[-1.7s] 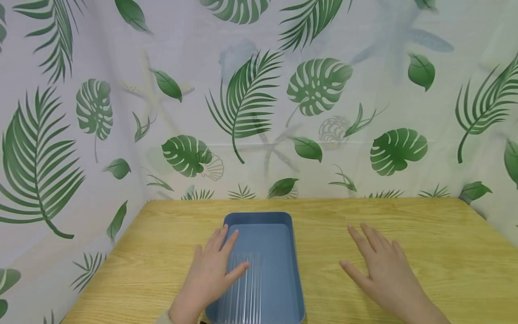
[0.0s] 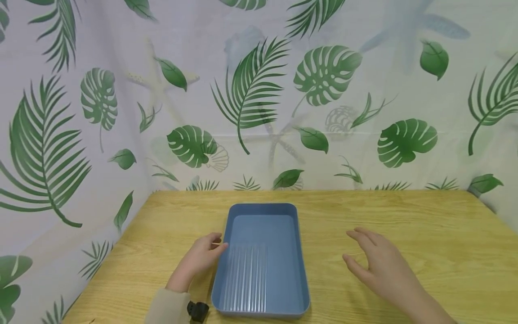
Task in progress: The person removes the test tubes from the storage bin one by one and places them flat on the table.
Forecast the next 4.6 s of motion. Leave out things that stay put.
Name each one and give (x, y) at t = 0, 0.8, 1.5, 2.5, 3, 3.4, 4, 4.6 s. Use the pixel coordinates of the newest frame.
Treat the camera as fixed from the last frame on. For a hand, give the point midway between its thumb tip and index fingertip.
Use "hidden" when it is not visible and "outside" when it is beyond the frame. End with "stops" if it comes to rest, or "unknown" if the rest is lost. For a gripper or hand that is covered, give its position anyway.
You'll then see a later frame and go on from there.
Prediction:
right hand: (346, 238) (316, 238) (288, 247) (275, 262) (275, 260) (274, 261) stops

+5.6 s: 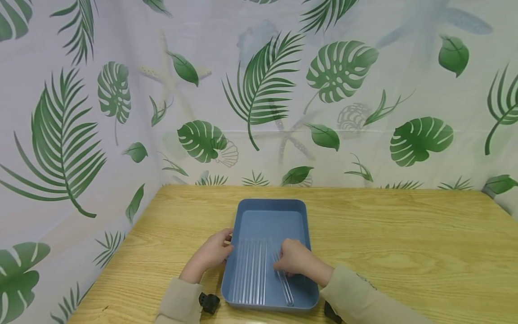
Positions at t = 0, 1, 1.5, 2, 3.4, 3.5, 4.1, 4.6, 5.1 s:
clear glass test tube: (282, 274) (282, 251) (282, 238) (288, 237) (326, 244) (327, 243) (327, 251) (325, 254) (325, 256)
right hand: (288, 259) (286, 238) (287, 231) (293, 226) (327, 229) (328, 230) (329, 237) (327, 241) (327, 245)

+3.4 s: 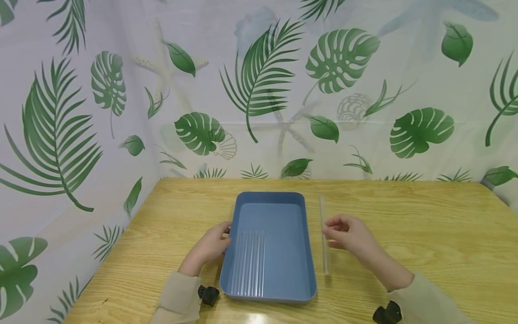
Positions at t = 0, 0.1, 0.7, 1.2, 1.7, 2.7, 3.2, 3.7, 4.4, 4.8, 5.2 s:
clear glass test tube: (325, 236) (326, 236) (326, 243) (324, 246) (324, 249) stops
right hand: (326, 222) (327, 222) (328, 230) (326, 234) (326, 237) (326, 238) (327, 239) (327, 237) (327, 229) (322, 225) (314, 228)

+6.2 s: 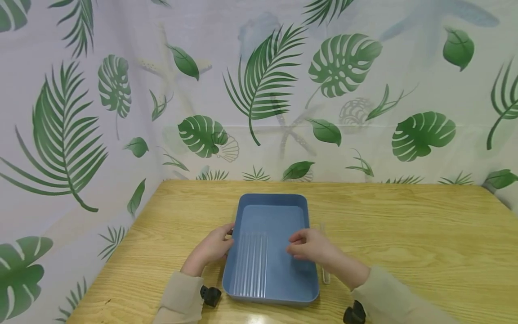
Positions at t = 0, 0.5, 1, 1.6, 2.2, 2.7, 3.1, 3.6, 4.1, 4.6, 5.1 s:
right hand: (294, 239) (289, 242) (287, 243) (280, 247) (275, 249) (273, 249) (272, 249) (269, 248) (268, 248) (268, 248) (270, 244)

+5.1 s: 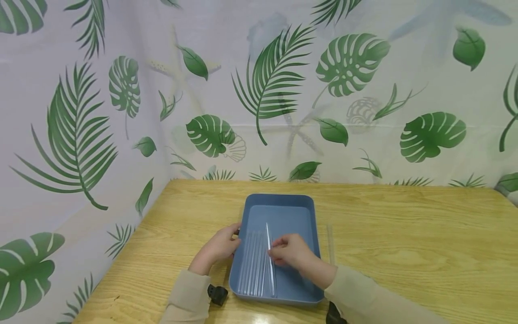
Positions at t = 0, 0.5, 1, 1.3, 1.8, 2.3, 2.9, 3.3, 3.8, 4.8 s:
clear glass test tube: (270, 259) (275, 253) (280, 251) (288, 250) (303, 252) (314, 253) (323, 253) (331, 253) (337, 253) (349, 257)
right hand: (276, 243) (280, 237) (285, 234) (292, 233) (306, 235) (316, 235) (325, 235) (331, 236) (338, 236) (349, 237)

